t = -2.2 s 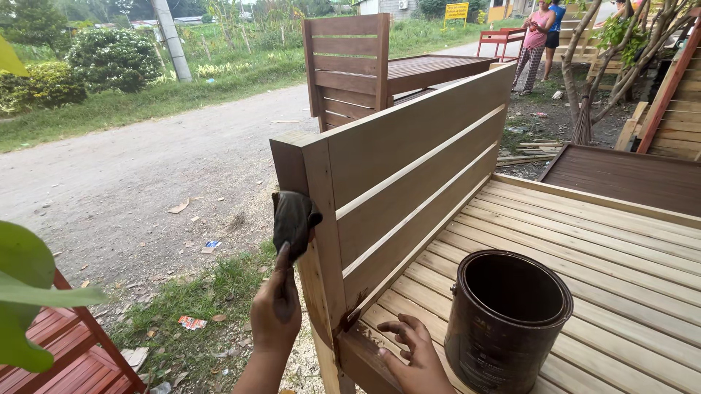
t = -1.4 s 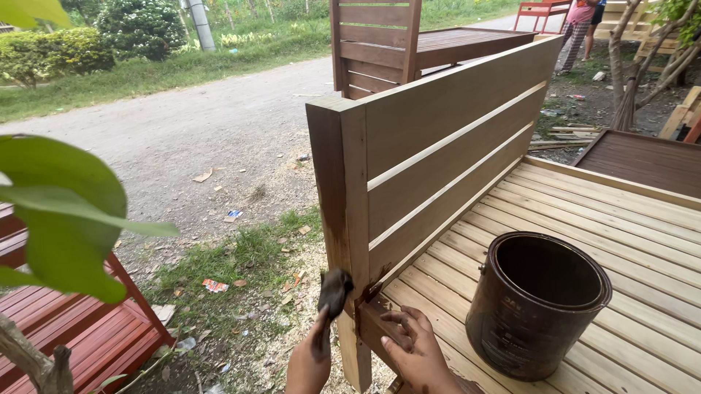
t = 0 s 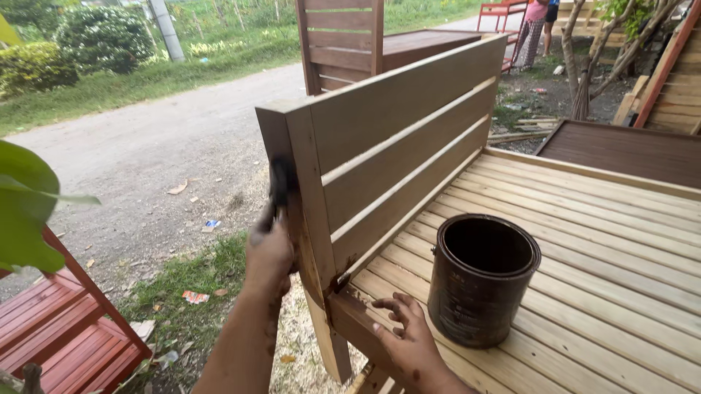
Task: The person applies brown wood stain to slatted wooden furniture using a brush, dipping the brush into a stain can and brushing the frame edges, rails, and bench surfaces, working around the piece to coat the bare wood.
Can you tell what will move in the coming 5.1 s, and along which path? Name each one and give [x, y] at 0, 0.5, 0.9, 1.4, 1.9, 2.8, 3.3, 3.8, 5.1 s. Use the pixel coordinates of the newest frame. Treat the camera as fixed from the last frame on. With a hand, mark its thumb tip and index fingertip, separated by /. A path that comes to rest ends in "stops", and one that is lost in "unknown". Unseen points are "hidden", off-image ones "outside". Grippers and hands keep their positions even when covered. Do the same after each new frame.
cloth-wrapped paint brush: [278, 190] [309, 279] [311, 244] [301, 222] [296, 219] [318, 309] [321, 312] [323, 309] [315, 308]
left hand: [281, 225]/[280, 213] [312, 293]/[323, 300] [321, 276]/[308, 256] [314, 258]/[303, 239] [303, 247]/[303, 233] [325, 318]/[332, 319] [330, 324]/[321, 312] [335, 321]/[331, 310] [323, 323]/[321, 314]
right hand: [375, 327]/[374, 307] [375, 330]/[373, 314] [380, 331]/[379, 312] [387, 337]/[384, 318] [392, 340]/[391, 321] [401, 349]/[401, 329] [406, 358]/[406, 339] [416, 365]/[414, 347] [417, 370]/[416, 350]

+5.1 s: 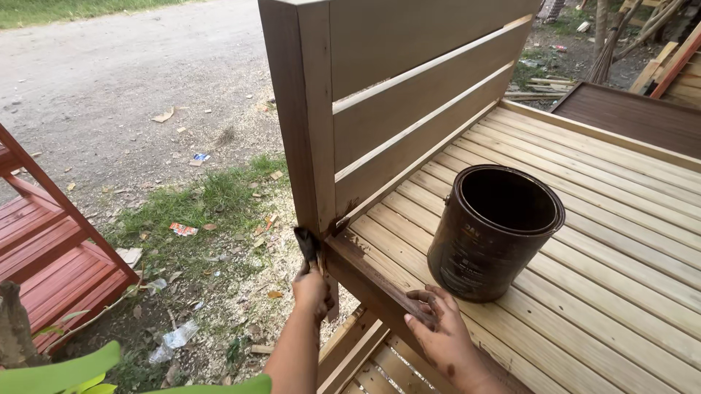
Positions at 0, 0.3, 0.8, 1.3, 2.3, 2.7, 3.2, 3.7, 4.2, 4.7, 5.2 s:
cloth-wrapped paint brush: [308, 248] [287, 163] [302, 222] [297, 159] [338, 199] [484, 194] [474, 199] [465, 203] [458, 207] [392, 194] [297, 287]
dark brown stain can: [494, 233] [494, 233] [494, 233] [494, 233] [494, 233] [489, 240] [486, 262] [466, 248] [478, 233] [497, 234] [479, 243]
left hand: [315, 264]/[314, 255] [292, 194]/[292, 187] [308, 228]/[307, 224] [309, 199]/[301, 184] [342, 233]/[329, 207] [445, 219]/[441, 209] [465, 273]/[457, 263] [459, 268]/[455, 261] [437, 239]/[438, 214] [365, 245]/[368, 221] [289, 309]/[293, 302]
right hand: [408, 315]/[408, 297] [401, 302]/[401, 287] [404, 300]/[407, 284] [400, 296]/[401, 280] [489, 256]/[558, 230] [476, 277]/[507, 255] [462, 323]/[498, 304] [451, 313]/[486, 291] [470, 254]/[496, 236] [447, 280]/[475, 247] [393, 249]/[387, 235]

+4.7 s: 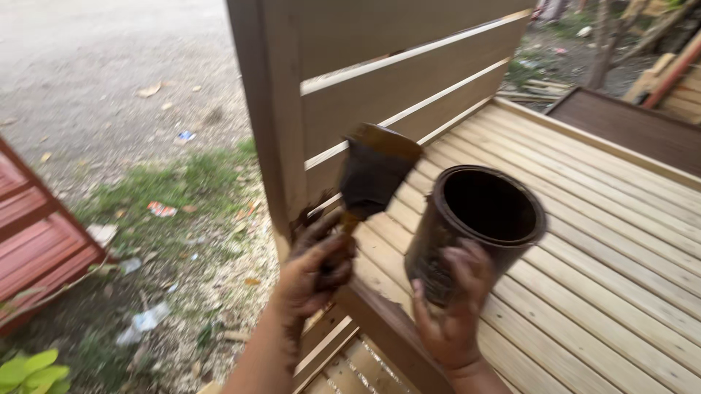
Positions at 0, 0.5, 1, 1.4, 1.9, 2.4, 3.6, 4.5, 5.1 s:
cloth-wrapped paint brush: [368, 188] [268, 279] [277, 243] [282, 281] [278, 271] [289, 306] [292, 312] [289, 312] [284, 292]
dark brown stain can: [474, 238] [448, 262] stops
left hand: [334, 241]/[341, 216] [257, 301]/[262, 294] [273, 264]/[270, 261] [285, 287]/[293, 296] [273, 281]/[277, 285] [295, 312]/[296, 311] [297, 313]/[298, 316] [293, 316]/[295, 317] [279, 301]/[283, 305]
right hand: [417, 284]/[448, 251] [369, 245]/[365, 231] [369, 251]/[366, 238] [370, 252]/[367, 239] [370, 248]/[367, 238] [371, 256]/[371, 242] [355, 247]/[353, 237] [361, 246]/[356, 234] [357, 243]/[353, 232]

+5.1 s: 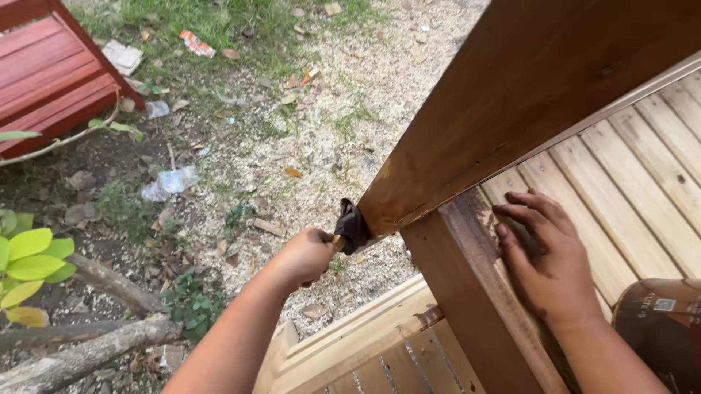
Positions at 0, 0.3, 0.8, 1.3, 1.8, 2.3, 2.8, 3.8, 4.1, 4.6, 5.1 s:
cloth-wrapped paint brush: [346, 231] [344, 235] [340, 231] [377, 170] [382, 199] [372, 233] [375, 248] [357, 247] [346, 245] [347, 239] [317, 280]
left hand: [339, 243]/[341, 245] [346, 247]/[341, 249] [339, 245]/[340, 253] [355, 227]/[367, 221] [367, 269]/[367, 233] [374, 269]/[371, 262] [372, 291]/[369, 265] [358, 273]/[357, 269] [353, 255]/[349, 257] [352, 248]/[350, 254] [301, 307]/[305, 295]
right hand: [503, 231]/[501, 209] [505, 234]/[501, 211] [507, 240]/[504, 217] [490, 224]/[488, 202] [489, 222]/[488, 200] [488, 223]/[487, 201] [489, 224]/[488, 203] [492, 230]/[490, 209] [498, 238]/[494, 215] [494, 239]/[491, 217] [485, 231]/[486, 212]

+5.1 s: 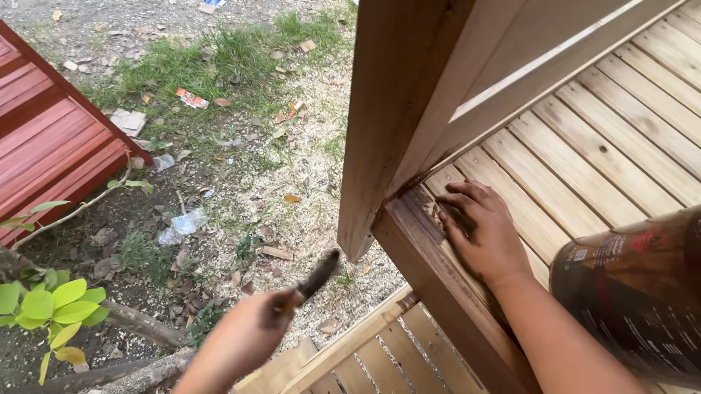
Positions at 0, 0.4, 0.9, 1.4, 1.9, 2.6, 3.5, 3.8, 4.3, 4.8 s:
cloth-wrapped paint brush: [311, 282] [357, 253] [364, 256] [363, 255] [362, 261] [338, 253] hidden outside [336, 159] outside
left hand: [299, 306]/[303, 297] [344, 287]/[344, 284] [367, 273]/[366, 276] [354, 275]/[354, 274] [365, 279]/[362, 279] [338, 259]/[342, 262] unknown
right hand: [447, 216]/[445, 200] [445, 217]/[444, 199] [445, 221]/[445, 205] [444, 222]/[443, 206] [447, 227]/[446, 209] [442, 221]/[442, 204] [421, 203]/[424, 171] [448, 221]/[455, 181] [446, 256]/[448, 221] [489, 289]/[496, 248]

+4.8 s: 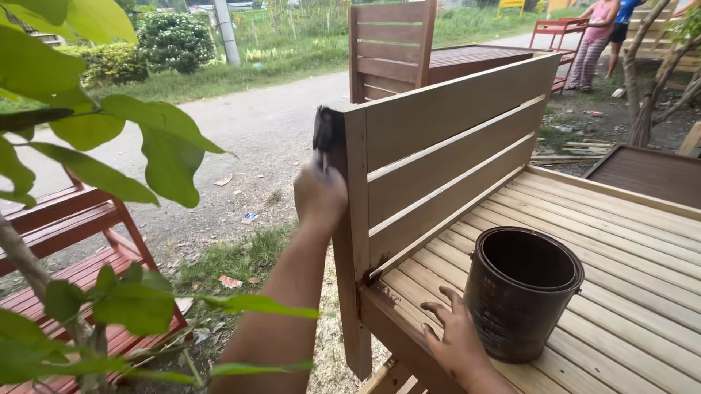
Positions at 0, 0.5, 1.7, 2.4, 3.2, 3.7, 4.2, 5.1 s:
cloth-wrapped paint brush: [323, 138] [321, 116] [341, 234] [398, 301] [494, 342] [484, 336] [476, 331] outside
dark brown stain can: [520, 293] [520, 293] [520, 293] [519, 297] [500, 340] [511, 334] [524, 328] outside
left hand: [332, 171]/[330, 169] [329, 149]/[325, 143] [349, 273]/[337, 252] [402, 319]/[395, 307] [493, 356]/[506, 347] unknown
right hand: [426, 329]/[423, 305] [437, 338]/[436, 315] [499, 312]/[498, 314] [539, 296]/[541, 315] outside/[495, 380] unknown

